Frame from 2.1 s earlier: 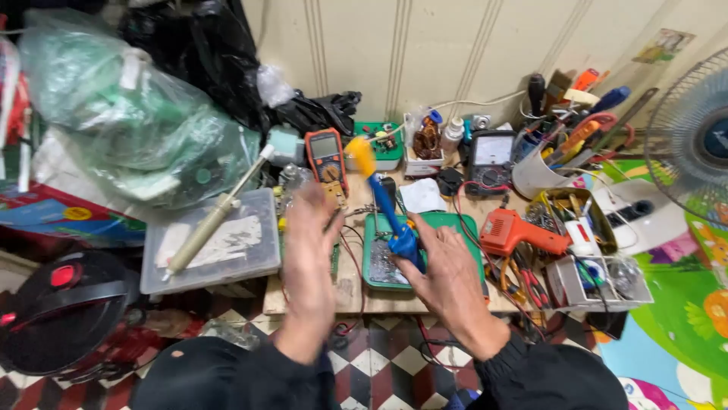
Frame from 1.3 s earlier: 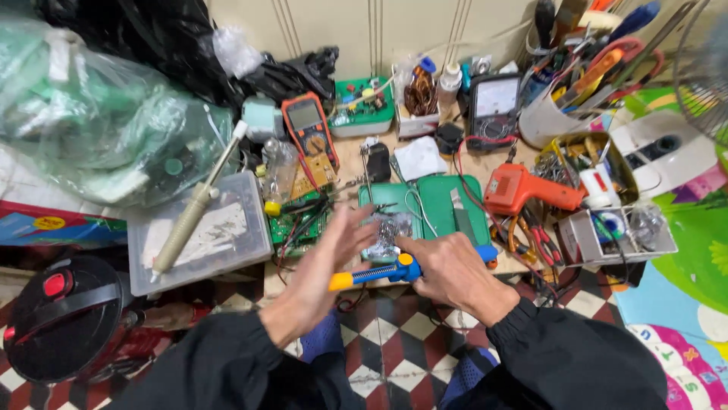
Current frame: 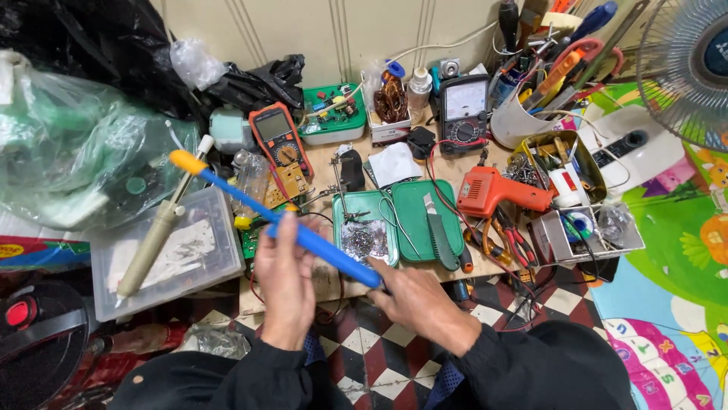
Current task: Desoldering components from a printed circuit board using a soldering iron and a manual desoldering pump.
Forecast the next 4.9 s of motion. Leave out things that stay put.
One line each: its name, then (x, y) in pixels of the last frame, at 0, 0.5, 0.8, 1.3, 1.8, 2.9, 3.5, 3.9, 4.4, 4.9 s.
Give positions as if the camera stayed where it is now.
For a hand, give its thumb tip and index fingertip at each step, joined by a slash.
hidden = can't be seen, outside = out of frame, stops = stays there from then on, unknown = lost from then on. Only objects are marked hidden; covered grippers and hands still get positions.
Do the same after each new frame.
blue desoldering pump with yellow cap: (284, 225) (255, 239) (249, 249) (292, 263) (317, 246) (318, 228) stops
white paper tissue: (394, 164) (394, 164) (394, 164) (394, 164) (382, 167) (366, 211) (347, 252) (322, 251) (332, 263) (389, 233)
left hand: (288, 217)/(289, 216) (247, 225)/(257, 213) (251, 232)/(257, 222) (307, 262)/(302, 256) (328, 241)/(316, 248) (308, 208)/(342, 188) (330, 241)/(329, 232) (316, 264)/(324, 243) (337, 269)/(334, 262) (306, 269)/(345, 241)
right hand: (375, 297)/(370, 261) (431, 220)/(391, 233) (446, 220)/(410, 230) (449, 186)/(455, 178) (398, 171)/(402, 161) (408, 198)/(392, 189) (341, 288)/(356, 236) (348, 252)/(339, 246) (336, 255)/(331, 247) (414, 216)/(420, 222)

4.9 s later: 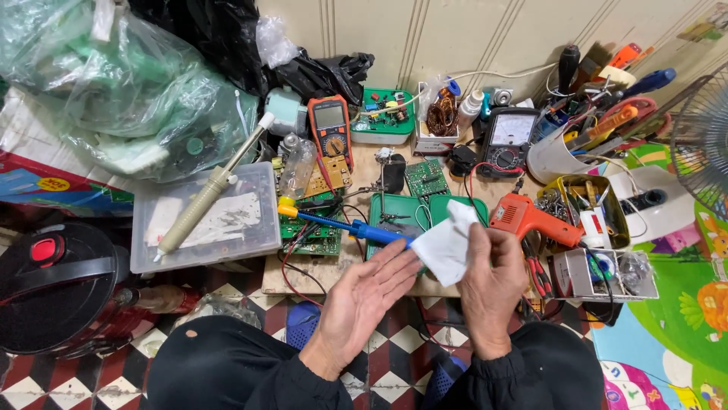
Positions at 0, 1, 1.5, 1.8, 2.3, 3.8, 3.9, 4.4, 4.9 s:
blue desoldering pump with yellow cap: (357, 229) (357, 229) (357, 229) (357, 229) (357, 229) (352, 237) (353, 239) (357, 241) (335, 250)
white paper tissue: (447, 244) (344, 224) (376, 251) (385, 255) (401, 261) (368, 153) stops
left hand: (370, 263)/(405, 243) (369, 254)/(362, 211) (354, 240)/(378, 226) (400, 262)/(425, 244) (400, 255)/(394, 255) (364, 234)/(351, 243) (363, 234)/(347, 244) (362, 242)/(363, 254) (344, 254)/(345, 243)
right hand: (476, 232)/(478, 239) (378, 284)/(355, 263) (387, 275)/(382, 236) (419, 249)/(413, 222) (416, 248)/(392, 244) unknown

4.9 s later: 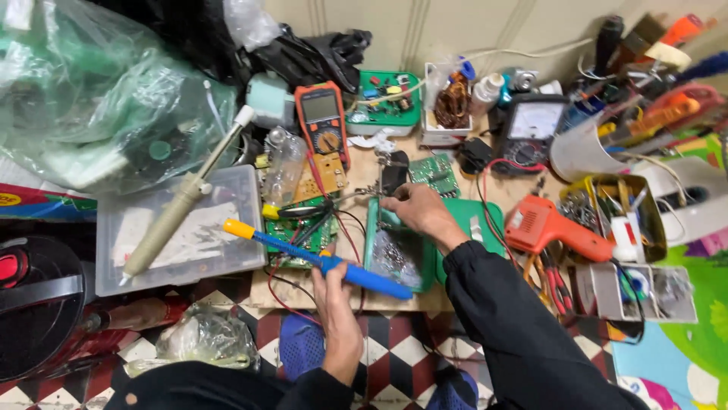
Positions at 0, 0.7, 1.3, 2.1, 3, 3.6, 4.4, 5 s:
blue desoldering pump with yellow cap: (326, 264) (318, 275) (314, 274) (327, 247) (349, 226) (382, 263) (353, 279) (356, 279)
helping-hands stand with magnifier: (384, 186) (374, 183) (388, 165) (398, 180) stops
green circuit board with button row: (435, 174) (435, 174) (435, 174) (435, 174) (444, 163) (447, 242) (427, 255) (431, 270)
left hand: (337, 269)/(340, 250) (325, 265)/(328, 246) (315, 261)/(328, 250) (349, 234)/(334, 221) (363, 222)/(354, 220) (415, 264)/(413, 248) (385, 279)/(381, 263) (386, 285)/(391, 261)
right hand: (385, 205)/(396, 206) (384, 170)/(380, 186) (408, 167)/(390, 179) (466, 195)/(461, 189) (457, 155)/(458, 153) (464, 261)/(478, 259) (487, 251)/(475, 243) (495, 245)/(482, 248)

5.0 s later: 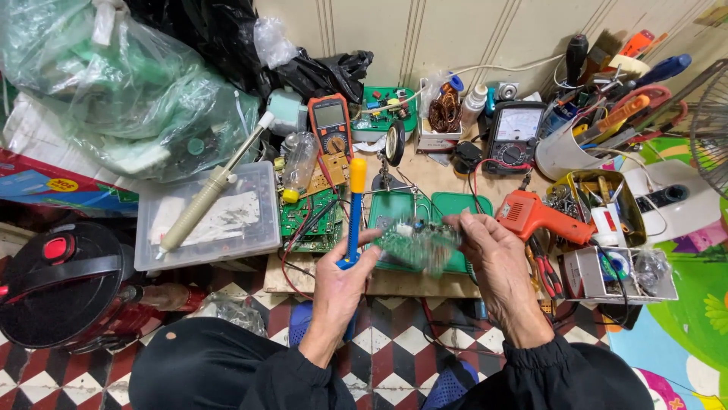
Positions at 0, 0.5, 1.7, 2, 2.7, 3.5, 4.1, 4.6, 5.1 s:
blue desoldering pump with yellow cap: (351, 255) (352, 255) (357, 271) (362, 280) (343, 272) (370, 271) (362, 275) (233, 255) (248, 252)
green circuit board with button row: (416, 245) (414, 239) (408, 239) (395, 242) (394, 242) (406, 240) (409, 241) (249, 172) (295, 201)
orange soldering gun: (535, 216) (535, 216) (535, 216) (535, 216) (535, 216) (531, 218) (639, 253) (466, 296) (446, 280)
left hand: (376, 254)/(380, 235) (377, 253)/(378, 232) (374, 252)/(371, 252) (371, 272)/(373, 270) (357, 259)/(351, 254) (389, 257)/(390, 265) (380, 266)/(381, 261) (227, 223)/(227, 223) (269, 234)/(265, 235)
right hand: (469, 218)/(459, 223) (457, 225)/(447, 219) (450, 228)/(451, 217) (422, 269)/(421, 254) (524, 256)/(534, 246) (558, 234)/(556, 205) (569, 258)/(636, 224) (440, 321)/(458, 288) (427, 308)/(442, 287)

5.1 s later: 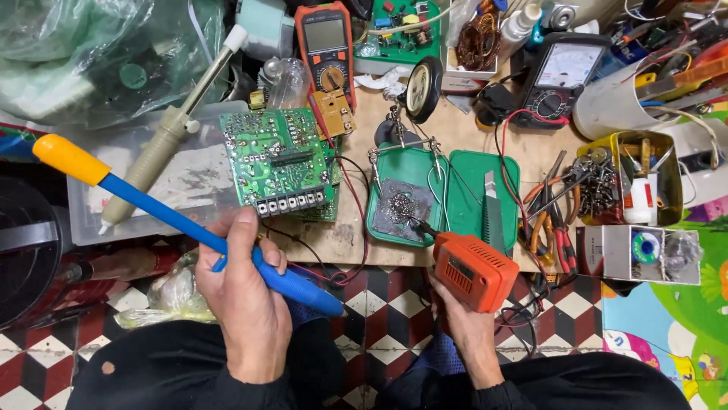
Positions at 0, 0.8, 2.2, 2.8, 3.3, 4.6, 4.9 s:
blue desoldering pump with yellow cap: (216, 243) (226, 241) (236, 241) (240, 241) (246, 243) stops
green circuit board with button row: (280, 161) (286, 167) (290, 169) (292, 173) (294, 177) stops
orange soldering gun: (472, 270) (459, 258) (456, 267) (458, 265) (455, 265) (447, 270) (436, 270)
left hand: (245, 217)/(239, 215) (257, 218)/(254, 215) (265, 218)/(261, 214) (269, 219)/(263, 218) (271, 221)/(266, 220) stops
right hand: (435, 283)/(452, 257) (423, 272)/(440, 246) (420, 280)/(435, 258) (422, 276)/(423, 269) (419, 275)/(420, 274) (411, 283)/(435, 254) (404, 286)/(418, 272)

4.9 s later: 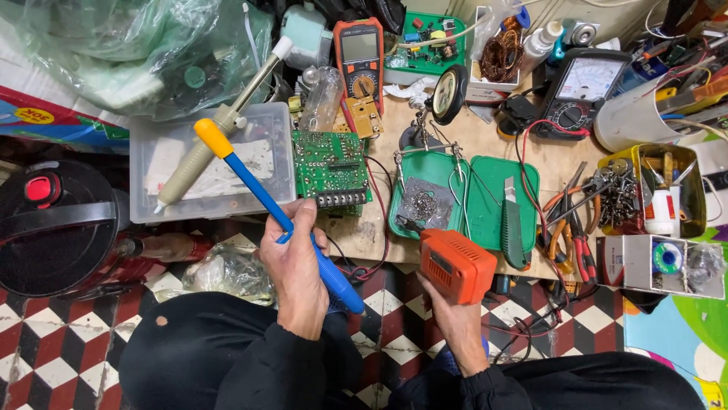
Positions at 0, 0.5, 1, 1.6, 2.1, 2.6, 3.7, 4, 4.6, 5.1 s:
blue desoldering pump with yellow cap: (287, 225) (285, 225) (286, 225) (287, 224) (288, 221) (290, 220) (297, 222) (299, 223) (307, 226) (314, 231)
green circuit board with button row: (331, 169) (330, 170) (329, 169) (330, 169) (331, 167) (331, 169) (342, 170) (344, 174) (351, 181) (357, 186)
orange soldering gun: (456, 264) (453, 262) (459, 262) (474, 257) (471, 255) (475, 254) (482, 253) stops
left hand: (309, 206)/(306, 205) (308, 207)/(305, 206) (308, 206)/(304, 206) (310, 206)/(305, 206) (311, 204)/(306, 204) (313, 205)/(309, 203) (319, 207)/(313, 202) (322, 208)/(315, 206) (329, 213)/(323, 210) (336, 219)/(332, 216)
right hand: (423, 282)/(437, 270) (420, 280)/(433, 265) (424, 278)/(432, 269) (438, 267)/(437, 265) (436, 266)/(437, 267) (439, 263)/(437, 266) (445, 265)/(445, 263) stops

